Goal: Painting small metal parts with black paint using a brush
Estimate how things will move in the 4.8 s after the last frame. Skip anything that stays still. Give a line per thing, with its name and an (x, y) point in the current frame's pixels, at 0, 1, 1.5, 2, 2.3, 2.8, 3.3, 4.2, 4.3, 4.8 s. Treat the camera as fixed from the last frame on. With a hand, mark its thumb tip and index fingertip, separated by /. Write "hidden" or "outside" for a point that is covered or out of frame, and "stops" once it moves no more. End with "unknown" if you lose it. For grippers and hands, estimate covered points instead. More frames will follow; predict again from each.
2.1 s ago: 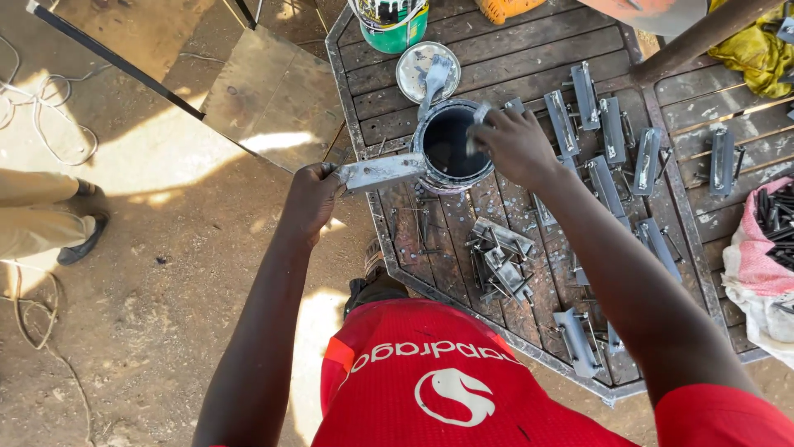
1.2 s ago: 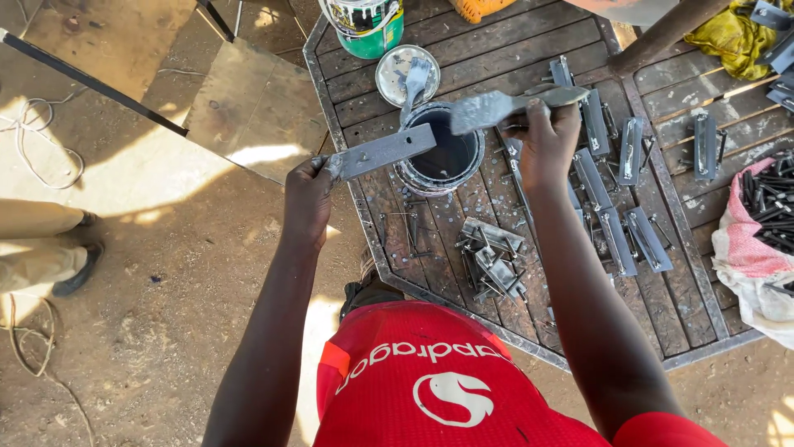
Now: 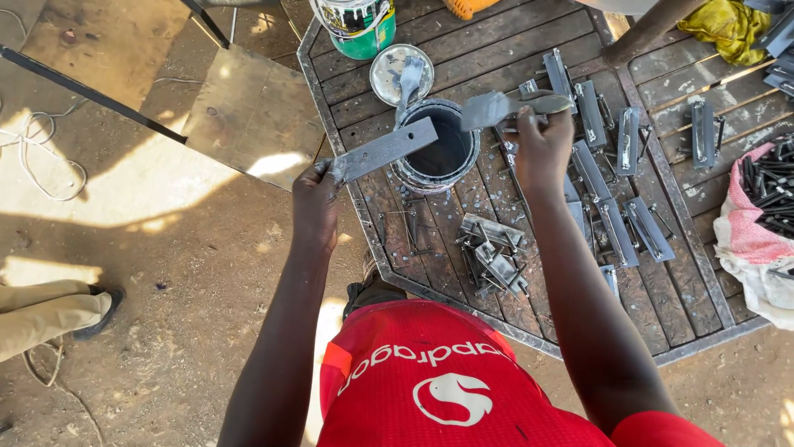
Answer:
paintbrush with grey paint: (514, 108) (485, 111) (474, 126) stops
metal angle bracket with holes: (385, 149) (378, 170) (372, 167) (376, 162) (372, 162) (362, 186) (336, 203) (334, 211) (344, 211) (418, 221)
thin metal bar with two bolts: (414, 225) (414, 225) (414, 225) (414, 225) (414, 225) (414, 225) (408, 225) (397, 231) (406, 238) (473, 220)
left hand: (342, 161)/(345, 160) (344, 183)/(345, 180) (340, 183)/(340, 181) (343, 177)/(343, 176) (341, 177)/(340, 178) (342, 216)/(341, 217) (319, 241)/(319, 236) (305, 234)/(310, 228) (312, 230)/(318, 226) (382, 224)/(389, 221)
right hand: (529, 111)/(534, 100) (494, 126)/(506, 118) (482, 154)/(491, 137) (474, 159)/(483, 142) (480, 148)/(494, 133) (417, 232)/(425, 223) (401, 234)/(416, 224) (410, 247)/(407, 231) (424, 247)/(421, 233) (500, 223)/(493, 218)

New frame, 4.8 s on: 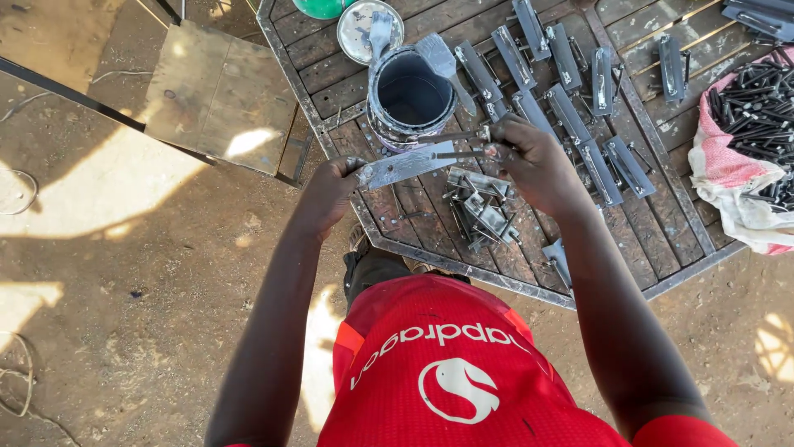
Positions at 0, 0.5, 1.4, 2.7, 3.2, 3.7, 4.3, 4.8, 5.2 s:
metal angle bracket with holes: (406, 165) (442, 167) (449, 167) (448, 222) (446, 139) (415, 171) (405, 177) (363, 166) (339, 128)
thin metal bar with two bolts: (465, 144) (488, 150) (475, 155) (456, 201) (456, 147) (427, 176) (417, 185) (355, 165) (330, 119)
left hand: (368, 172)/(375, 168) (406, 172)/(414, 166) (413, 168)/(422, 164) (421, 190)/(435, 194) (387, 135)/(383, 126) (426, 189)/(436, 198) (416, 174)/(416, 194) (376, 182)/(323, 186) (346, 143)/(296, 143)
right hand: (493, 146)/(485, 143) (514, 146)/(501, 140) (503, 153)/(491, 149) (455, 189)/(440, 180) (461, 147)/(461, 148) (425, 171)/(427, 172) (424, 194)/(425, 188) (475, 134)/(484, 121) (457, 94)/(468, 78)

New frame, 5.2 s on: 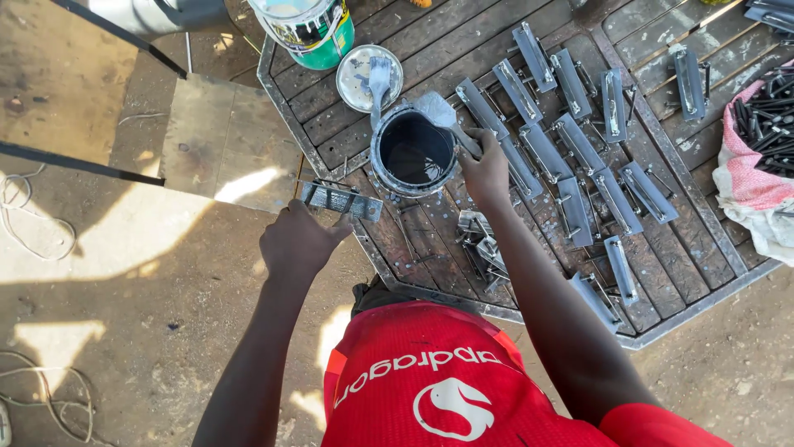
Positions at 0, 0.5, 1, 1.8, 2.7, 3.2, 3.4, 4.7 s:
paintbrush with grey paint: (448, 123) (442, 104) (417, 130) (441, 151) (443, 157) (448, 154) (450, 171) (420, 173)
metal angle bracket with holes: (341, 201) (345, 117) (346, 108) (371, 99) (380, 90) (388, 97) (382, 99) (382, 158)
thin metal bar with two bolts: (331, 199) (338, 117) (342, 103) (371, 101) (381, 93) (387, 94) (385, 94) (377, 159)
left hand: (349, 218)/(301, 219) (349, 145)/(305, 120) (346, 132)/(308, 104) (362, 148)/(331, 83) (366, 138)/(340, 76) (374, 142)/(351, 78) (377, 137)/(350, 80) (410, 154)/(371, 124)
right hand: (457, 151)/(467, 133) (462, 103)/(453, 104) (407, 132)/(416, 129) (479, 175)/(470, 176) (475, 172)/(471, 177) (476, 174)/(472, 176) (477, 188)/(478, 191) (426, 194)/(427, 178)

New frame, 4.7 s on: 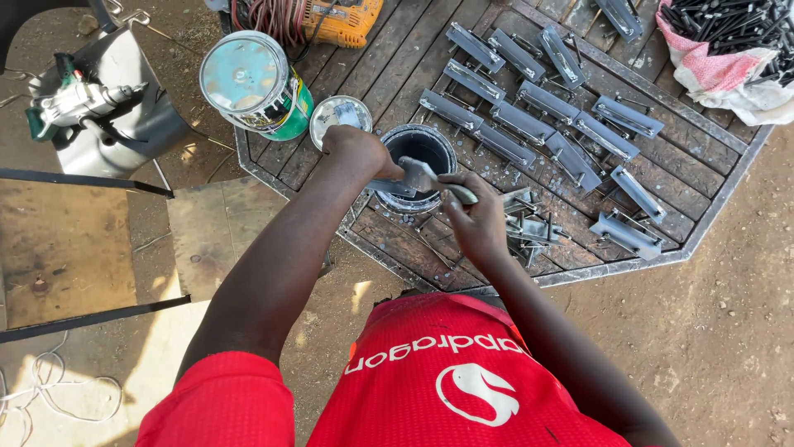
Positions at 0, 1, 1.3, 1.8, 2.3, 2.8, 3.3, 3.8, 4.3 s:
paintbrush with grey paint: (434, 181) (451, 178) (446, 157) (422, 155) stops
metal angle bracket with holes: (390, 185) (388, 179) (354, 201) (351, 238) (364, 244) (345, 251) (356, 244) (367, 243) (388, 243)
thin metal bar with two bolts: (386, 187) (392, 177) (335, 207) (336, 245) (351, 258) (335, 270) (345, 262) (357, 261) (379, 258)
thin metal bar with two bolts: (437, 243) (437, 243) (437, 243) (437, 243) (437, 243) (401, 236) (376, 233) (380, 239) (394, 242)
left hand: (413, 170)/(366, 160) (407, 171)/(356, 156) (350, 186)/(342, 184) (332, 225)/(340, 273) (341, 234)/(362, 277) (323, 245)/(353, 278) (333, 237)/(366, 271) (347, 233)/(380, 270) (368, 231)/(395, 269)
right hand: (448, 197)/(443, 183) (464, 196)/(460, 181) (453, 192)/(448, 174) (439, 199)/(422, 173) (432, 252)/(439, 241) (413, 238)/(409, 235) (391, 231)/(382, 231) (398, 240)/(392, 238) (404, 241)/(400, 235)

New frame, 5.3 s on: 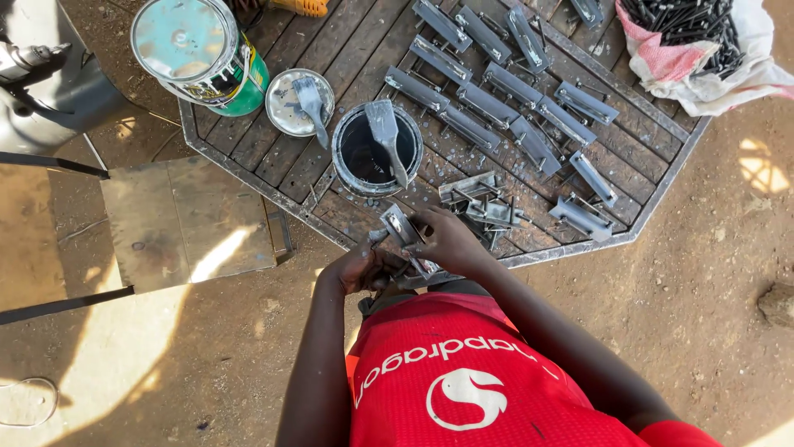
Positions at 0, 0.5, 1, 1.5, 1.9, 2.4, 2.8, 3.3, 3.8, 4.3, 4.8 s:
paintbrush with grey paint: (387, 139) (387, 139) (387, 139) (387, 139) (387, 139) (387, 139) (381, 132) (391, 148) (413, 170) (456, 189) (407, 153)
metal angle bracket with holes: (408, 240) (454, 218) (460, 136) (381, 25) (381, 38) stops
thin metal bar with two bolts: (413, 241) (457, 217) (461, 134) (382, 23) (382, 37) stops
left hand: (383, 227)/(407, 269) (420, 210)/(454, 240) (436, 172)/(432, 193) (405, 204)/(415, 210) (408, 211)/(411, 218) (396, 229)/(392, 233) (358, 200)/(370, 201) (378, 188)/(389, 192) (377, 190)/(389, 190) (373, 192)/(379, 193) (369, 187)/(376, 193)
right hand: (407, 247)/(411, 216) (463, 223)/(462, 193) (471, 159)/(468, 127) (380, 28)/(389, 15) (428, 81)/(429, 67) (416, 180)/(425, 171) (385, 174)/(406, 164) (413, 175)/(409, 153) (445, 189)/(442, 191) (493, 198)/(483, 195) (449, 161)/(443, 152)

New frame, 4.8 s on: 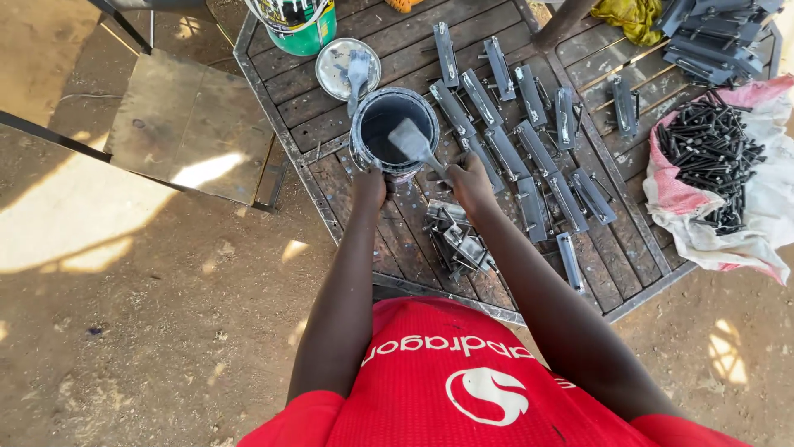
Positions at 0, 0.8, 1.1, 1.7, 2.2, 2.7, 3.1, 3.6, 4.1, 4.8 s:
paintbrush with grey paint: (419, 149) (432, 160) (462, 192) (464, 172) (422, 140) (419, 152) (426, 164) (488, 179) (412, 144) (465, 184)
left hand: (373, 168)/(376, 179) (379, 161)/(387, 170) (374, 161)/(386, 171) (384, 169)/(392, 180) (381, 172)/(394, 181) (388, 173)/(396, 180) (382, 173)/(399, 179) (366, 165)/(372, 177) (353, 159)/(356, 168) (349, 153)/(351, 161)
right hand: (452, 170)/(451, 163) (439, 174)/(443, 168) (465, 198)/(469, 198) (489, 192)/(485, 194) (444, 162)/(439, 151) (436, 181)/(435, 168) (448, 198)/(442, 183) (501, 210)/(501, 194) (431, 170)/(425, 156) (482, 209)/(481, 193)

